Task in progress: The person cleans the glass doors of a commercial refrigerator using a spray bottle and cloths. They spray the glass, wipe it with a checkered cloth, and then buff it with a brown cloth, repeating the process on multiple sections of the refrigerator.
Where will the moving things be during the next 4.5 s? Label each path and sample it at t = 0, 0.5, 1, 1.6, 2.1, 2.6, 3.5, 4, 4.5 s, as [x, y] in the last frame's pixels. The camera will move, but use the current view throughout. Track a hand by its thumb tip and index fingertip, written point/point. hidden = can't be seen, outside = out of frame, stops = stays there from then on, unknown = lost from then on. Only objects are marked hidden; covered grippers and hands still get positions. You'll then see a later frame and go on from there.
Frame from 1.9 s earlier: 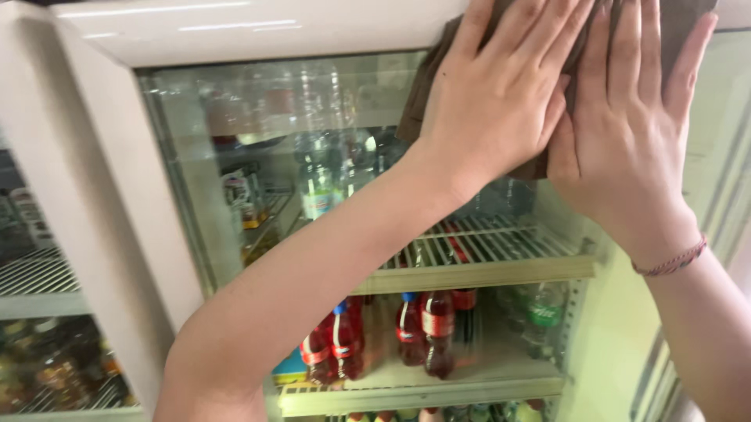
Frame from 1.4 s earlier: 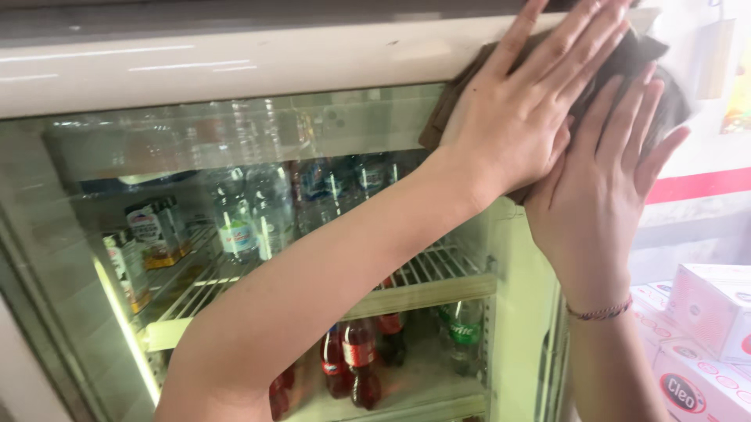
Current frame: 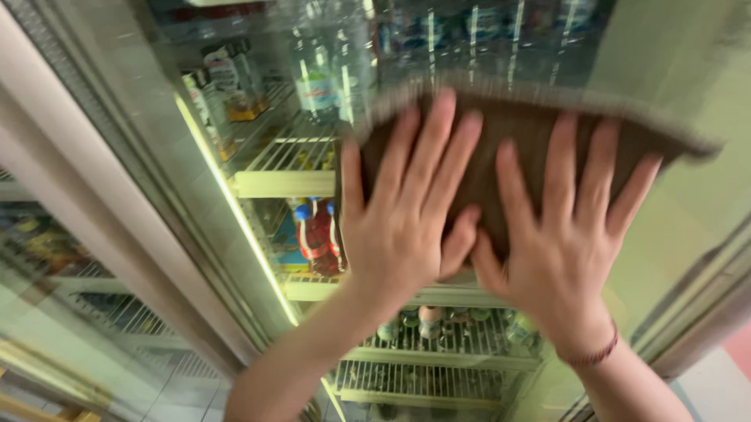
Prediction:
brown cloth: [505, 170] [410, 204] [328, 211] [350, 355] [347, 281] [382, 407] [439, 414] [529, 297] [637, 329]
left hand: [474, 201]/[471, 123] [378, 228]/[361, 163] [301, 236]/[287, 179] [338, 363]/[324, 331] [333, 299]/[311, 266] [370, 410]/[366, 389] [430, 420]/[433, 397] [549, 313]/[558, 274] [666, 335]/[684, 310]
right hand: [481, 217]/[504, 146] [418, 244]/[418, 189] [357, 246]/[357, 186] [351, 369]/[349, 338] [370, 296]/[367, 263] [399, 418]/[392, 397] outside/[450, 408] [571, 316]/[577, 285] [671, 317]/[717, 306]

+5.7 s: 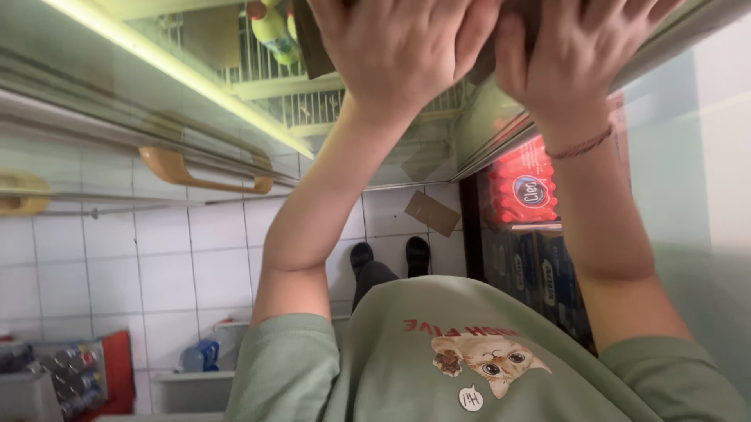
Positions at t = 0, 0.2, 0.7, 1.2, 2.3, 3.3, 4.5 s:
brown cloth: [481, 29] [445, 105] [392, 142] [248, 70] [319, 162] [368, 189] [426, 171]
left hand: [473, 9]/outside [427, 105]/[434, 74] [385, 138]/[377, 121] [225, 63]/[199, 24] [314, 169]/[299, 156] [369, 192]/[361, 184] [441, 173]/[451, 173]
right hand: [520, 20]/outside [449, 112]/[465, 89] [399, 159]/[401, 131] [269, 84]/[243, 20] [329, 171]/[318, 158] [375, 200]/[369, 189] [464, 186]/[489, 177]

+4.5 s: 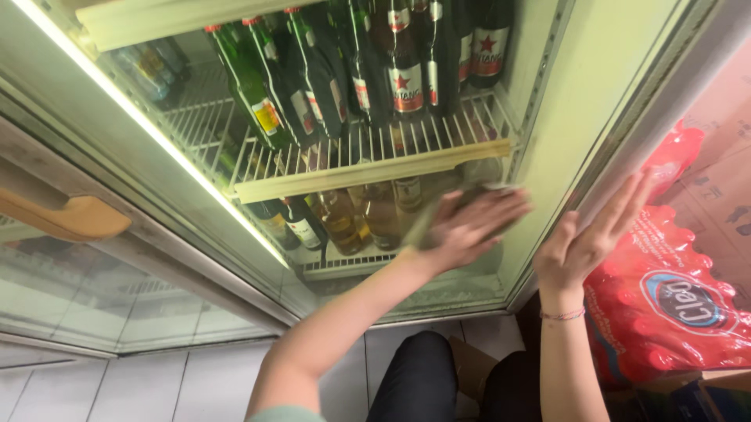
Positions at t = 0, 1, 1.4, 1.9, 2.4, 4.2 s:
brown cloth: [467, 213] [610, 110] [545, 266] [471, 300] [391, 239] [251, 252]
left hand: [500, 221]/[528, 198] [703, 120]/[733, 72] [550, 277]/[585, 263] [487, 304]/[516, 297] [428, 233]/[405, 217] [266, 245]/[249, 228]
right hand: [575, 209]/[639, 172] [634, 247]/[653, 204] [617, 331]/[627, 302] [548, 365]/[555, 337] [460, 323]/[465, 297] [355, 318]/[350, 304]

